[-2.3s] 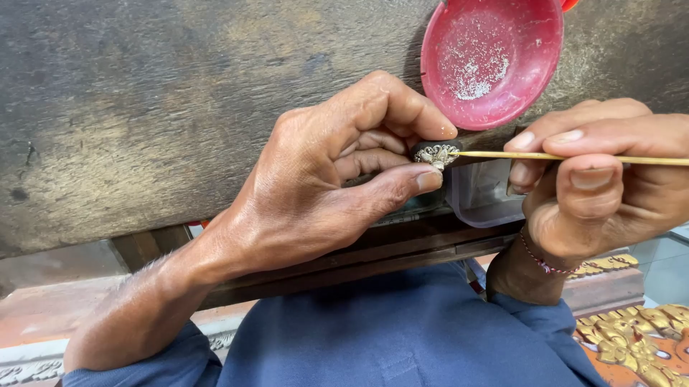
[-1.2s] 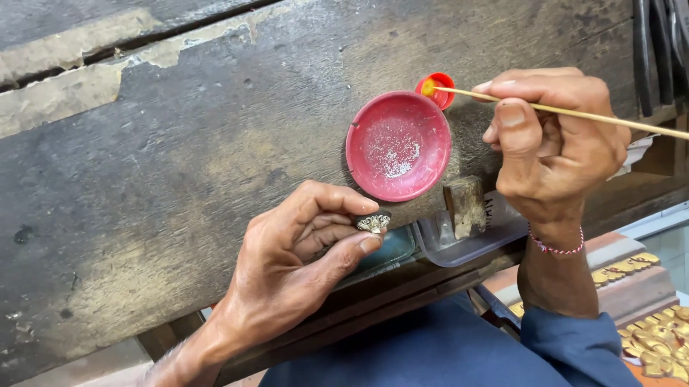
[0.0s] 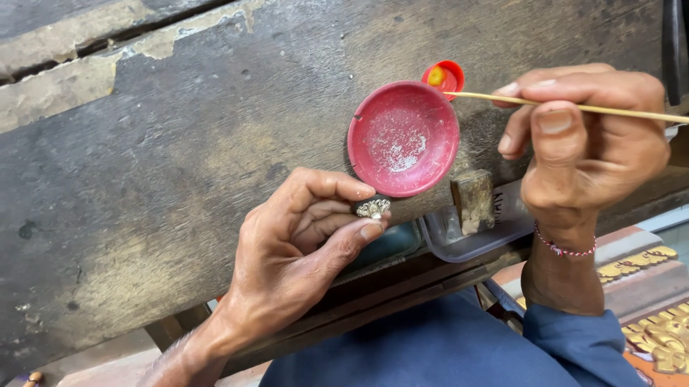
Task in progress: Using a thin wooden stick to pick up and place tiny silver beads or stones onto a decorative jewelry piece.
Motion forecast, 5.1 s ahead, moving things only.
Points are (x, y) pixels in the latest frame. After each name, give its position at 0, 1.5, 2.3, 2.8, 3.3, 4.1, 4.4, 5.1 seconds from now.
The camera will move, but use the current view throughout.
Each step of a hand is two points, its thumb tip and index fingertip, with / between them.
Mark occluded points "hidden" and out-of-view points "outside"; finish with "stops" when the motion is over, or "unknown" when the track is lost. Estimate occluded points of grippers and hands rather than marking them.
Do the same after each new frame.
silver filigree jewelry piece on dark base: (374, 209) (353, 201) (355, 201) (356, 203) (358, 202) (359, 209) stops
thin wooden stick: (566, 106) (478, 226) stops
left hand: (372, 233)/(364, 197) (361, 225)/(347, 191) (363, 224)/(349, 190) (362, 224)/(351, 191) (363, 225)/(352, 190) (361, 228)/(360, 195) stops
right hand: (553, 99)/(544, 96) (460, 222)/(454, 203) (466, 223)/(464, 205) (461, 224)/(462, 208) (461, 225)/(463, 207) (471, 224)/(480, 211) stops

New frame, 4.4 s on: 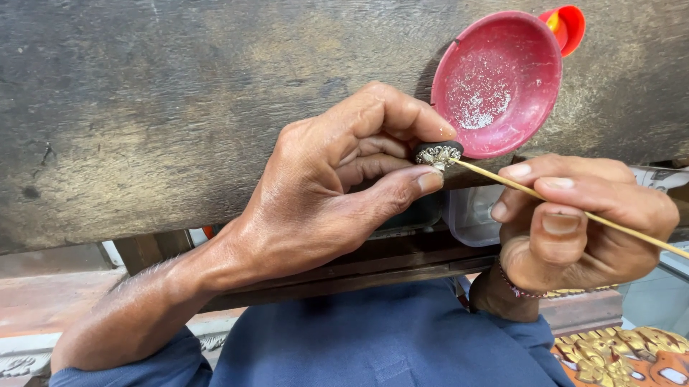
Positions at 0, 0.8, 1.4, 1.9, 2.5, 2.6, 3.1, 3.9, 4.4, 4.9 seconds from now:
left hand: (438, 177)/(446, 137) (437, 178)/(446, 139) (439, 178)/(443, 139) (439, 180)/(429, 140) (441, 182)/(453, 142) stops
right hand: (565, 202)/(563, 188) (566, 203)/(565, 189) (568, 202)/(565, 190) (569, 196)/(555, 189) (580, 202)/(565, 192) (578, 201)/(564, 191) stops

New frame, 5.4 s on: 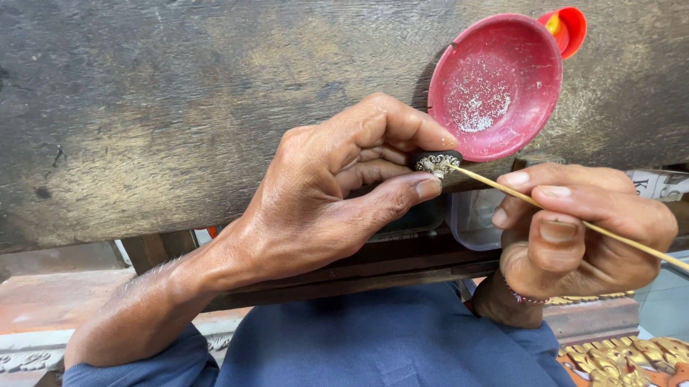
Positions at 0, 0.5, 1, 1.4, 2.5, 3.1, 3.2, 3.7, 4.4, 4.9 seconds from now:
silver filigree jewelry piece on dark base: (438, 163) (439, 164) (439, 165) (439, 165) (444, 178) (442, 184) stops
thin wooden stick: (572, 218) (573, 219) (574, 218) (574, 218) (588, 220) (584, 216) (584, 216) (591, 219) stops
left hand: (436, 185)/(449, 147) (434, 186)/(448, 147) (435, 188)/(447, 147) (436, 188)/(448, 147) (439, 201)/(454, 161) (439, 209)/(453, 165) stops
right hand: (563, 206)/(555, 199) (564, 209)/(559, 201) (565, 211)/(561, 199) (566, 209)/(560, 198) (579, 213)/(581, 199) (568, 206)/(559, 190) (565, 204)/(556, 189) (576, 211)/(569, 194) stops

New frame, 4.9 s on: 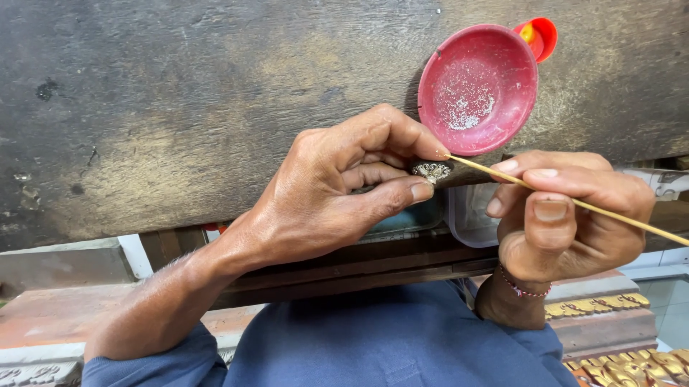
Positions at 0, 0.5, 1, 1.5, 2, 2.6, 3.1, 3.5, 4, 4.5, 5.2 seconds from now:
thin wooden stick: (568, 200) (568, 199) (566, 197) (558, 205) (556, 203) (554, 201) (556, 200) (557, 201) (567, 196) stops
right hand: (553, 191)/(549, 180) (553, 191)/(547, 179) (559, 190)/(548, 181) (543, 195)/(532, 184) (541, 194)/(534, 185) (546, 192)/(540, 183) (549, 192)/(540, 181) (548, 190)/(541, 182) (553, 185)/(548, 178) (543, 181)/(539, 176) (548, 184)/(544, 175)

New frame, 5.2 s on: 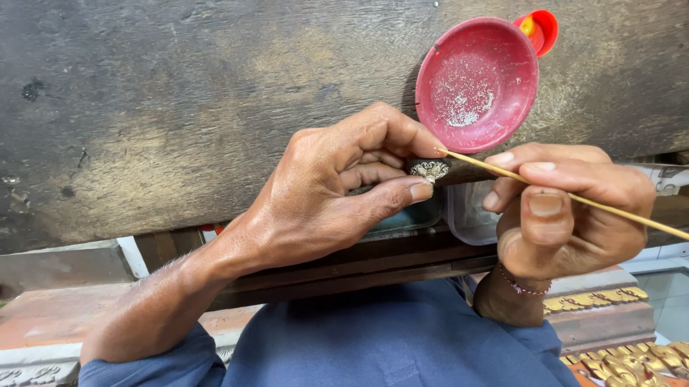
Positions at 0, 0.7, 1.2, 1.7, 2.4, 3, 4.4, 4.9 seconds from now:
thin wooden stick: (564, 193) (559, 190) (557, 177) (558, 177) (561, 178) (560, 180) (556, 178) outside
right hand: (548, 182)/(543, 172) (538, 179)/(529, 170) (552, 170)/(545, 165) (557, 171)/(546, 165) (561, 174)/(550, 164) (560, 175)/(550, 165) (562, 176)/(554, 165) (674, 126)/(661, 117)

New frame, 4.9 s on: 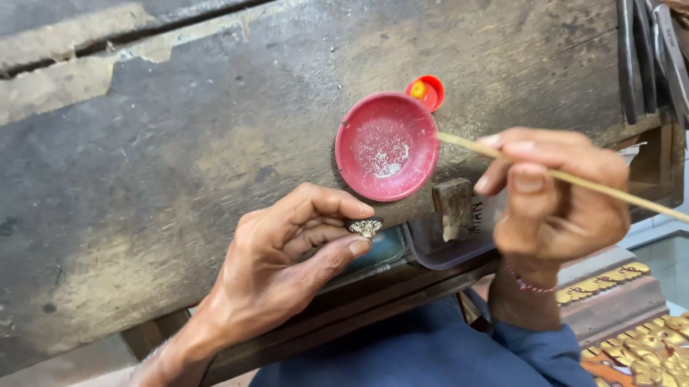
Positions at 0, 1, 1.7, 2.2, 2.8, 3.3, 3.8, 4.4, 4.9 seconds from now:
silver filigree jewelry piece on dark base: (365, 227) (365, 223) (366, 223) (358, 212) (343, 211) stops
thin wooden stick: (563, 176) (533, 123) (536, 127) (537, 138) (468, 238) (469, 243) stops
left hand: (360, 249)/(363, 216) (359, 241)/(362, 212) (362, 243)/(363, 211) (356, 234)/(348, 197) (348, 230)/(342, 199) stops
right hand: (531, 161)/(524, 153) (494, 104)/(491, 100) (490, 105)/(485, 101) (517, 127)/(506, 117) (458, 235)/(463, 219) (443, 234)/(440, 219) (437, 233)/(439, 218) (435, 237)/(434, 220) (441, 237)/(441, 219)

